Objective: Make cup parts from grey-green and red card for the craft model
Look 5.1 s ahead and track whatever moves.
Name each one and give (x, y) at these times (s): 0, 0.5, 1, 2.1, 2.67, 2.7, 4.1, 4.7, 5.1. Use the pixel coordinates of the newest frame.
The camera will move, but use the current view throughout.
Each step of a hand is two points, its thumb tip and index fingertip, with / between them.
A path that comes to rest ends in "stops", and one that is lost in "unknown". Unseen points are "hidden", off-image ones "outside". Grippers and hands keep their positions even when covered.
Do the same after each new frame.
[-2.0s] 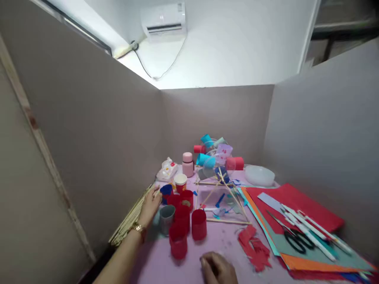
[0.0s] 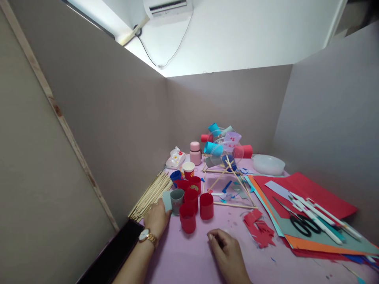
grey-green card piece: (167, 202) (165, 200) (149, 188) (228, 241) (247, 244) (248, 244) (241, 243) (239, 248) (231, 254)
grey-green card tube: (177, 200) (177, 200) (177, 200) (175, 200) (230, 229) (232, 231) (230, 226) stops
left hand: (169, 210)/(164, 205) (164, 203)/(160, 203) (154, 200)/(153, 203) (173, 199)/(171, 197) (222, 230)/(227, 230) (223, 230)/(228, 232) (220, 251)/(217, 216) (223, 258)/(221, 225) (222, 257)/(221, 223)
right hand: (210, 234)/(207, 241) (210, 234)/(207, 242) (212, 230)/(208, 237) (239, 245)/(236, 233) (254, 233)/(246, 228) (254, 232)/(247, 228) (252, 269)/(246, 235) (247, 262)/(241, 235) (240, 267)/(235, 240)

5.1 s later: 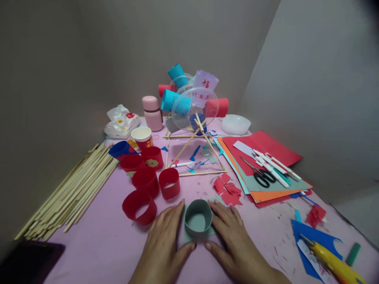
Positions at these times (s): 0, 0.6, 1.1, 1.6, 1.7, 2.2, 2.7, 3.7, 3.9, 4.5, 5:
grey-green card piece: (198, 238) (210, 215) (209, 213) (209, 214) (209, 213) (211, 211) (225, 213) (186, 224) (186, 227) (221, 281) (207, 258)
grey-green card tube: (198, 219) (198, 219) (198, 219) (198, 219) (198, 219) (198, 211) (218, 202) (228, 200) (228, 206) stops
left hand: (187, 240)/(185, 206) (188, 235)/(185, 205) (190, 237)/(185, 204) (192, 235)/(179, 193) (194, 235)/(178, 189) (202, 219)/(181, 177) (226, 211)/(203, 173) (188, 215)/(189, 213) (185, 219)/(189, 214) (204, 253)/(208, 257) (202, 239)/(193, 215)
right hand: (208, 244)/(201, 215) (225, 219)/(218, 210) (232, 213)/(225, 209) (231, 216)/(228, 217) (231, 214)/(228, 215) (230, 208)/(227, 211) (235, 201)/(230, 203) (226, 212)/(229, 185) (229, 219)/(243, 184) (223, 253)/(226, 255) (230, 240)/(215, 241)

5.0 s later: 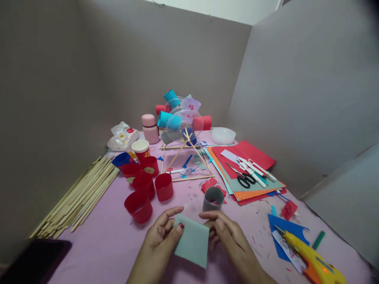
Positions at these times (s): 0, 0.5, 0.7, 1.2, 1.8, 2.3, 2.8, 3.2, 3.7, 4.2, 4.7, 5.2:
grey-green card piece: (192, 241) (191, 250) (194, 240) (192, 240) (191, 242) (197, 258) (195, 255) (196, 277) (186, 280) outside outside outside
left hand: (187, 223)/(183, 211) (182, 220)/(189, 236) (195, 235)/(196, 238) (190, 229)/(193, 246) (186, 227)/(188, 247) (195, 236)/(190, 258) (191, 230)/(187, 245) (198, 233)/(193, 249) (187, 240)/(185, 250) outside/(202, 277) outside outside
right hand: (208, 223)/(198, 228) (198, 229)/(202, 241) (202, 225)/(203, 237) (200, 232)/(199, 242) (197, 235)/(201, 246) (200, 231)/(208, 250) (198, 228)/(209, 247) (192, 249)/(206, 266) outside outside outside (206, 215)/(226, 182)

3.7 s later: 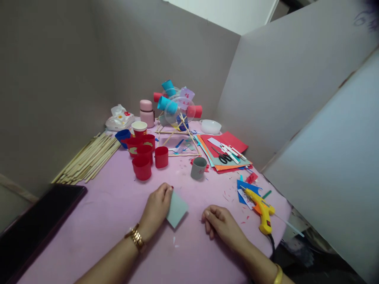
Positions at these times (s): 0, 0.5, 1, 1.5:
grey-green card piece: (176, 209) (191, 226) stops
left hand: (178, 187)/(176, 194) (182, 215)/(187, 210) (185, 240)/(194, 217) (185, 237)/(193, 212)
right hand: (202, 210)/(201, 221) (196, 217)/(207, 228) (212, 233)/(203, 221) (192, 175)/(208, 154)

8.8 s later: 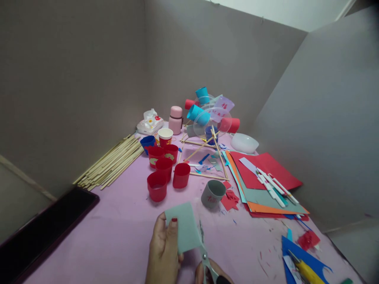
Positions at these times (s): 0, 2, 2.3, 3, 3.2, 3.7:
grey-green card piece: (183, 228) hidden hidden hidden (189, 234) (197, 240)
black-handled scissors: hidden hidden hidden (260, 185) (261, 184) (264, 195)

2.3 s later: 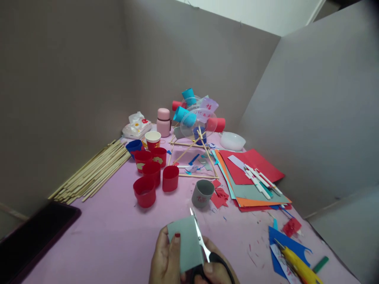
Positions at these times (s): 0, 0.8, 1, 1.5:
grey-green card piece: hidden hidden (179, 238) (188, 244)
black-handled scissors: hidden (247, 181) (248, 181) (249, 192)

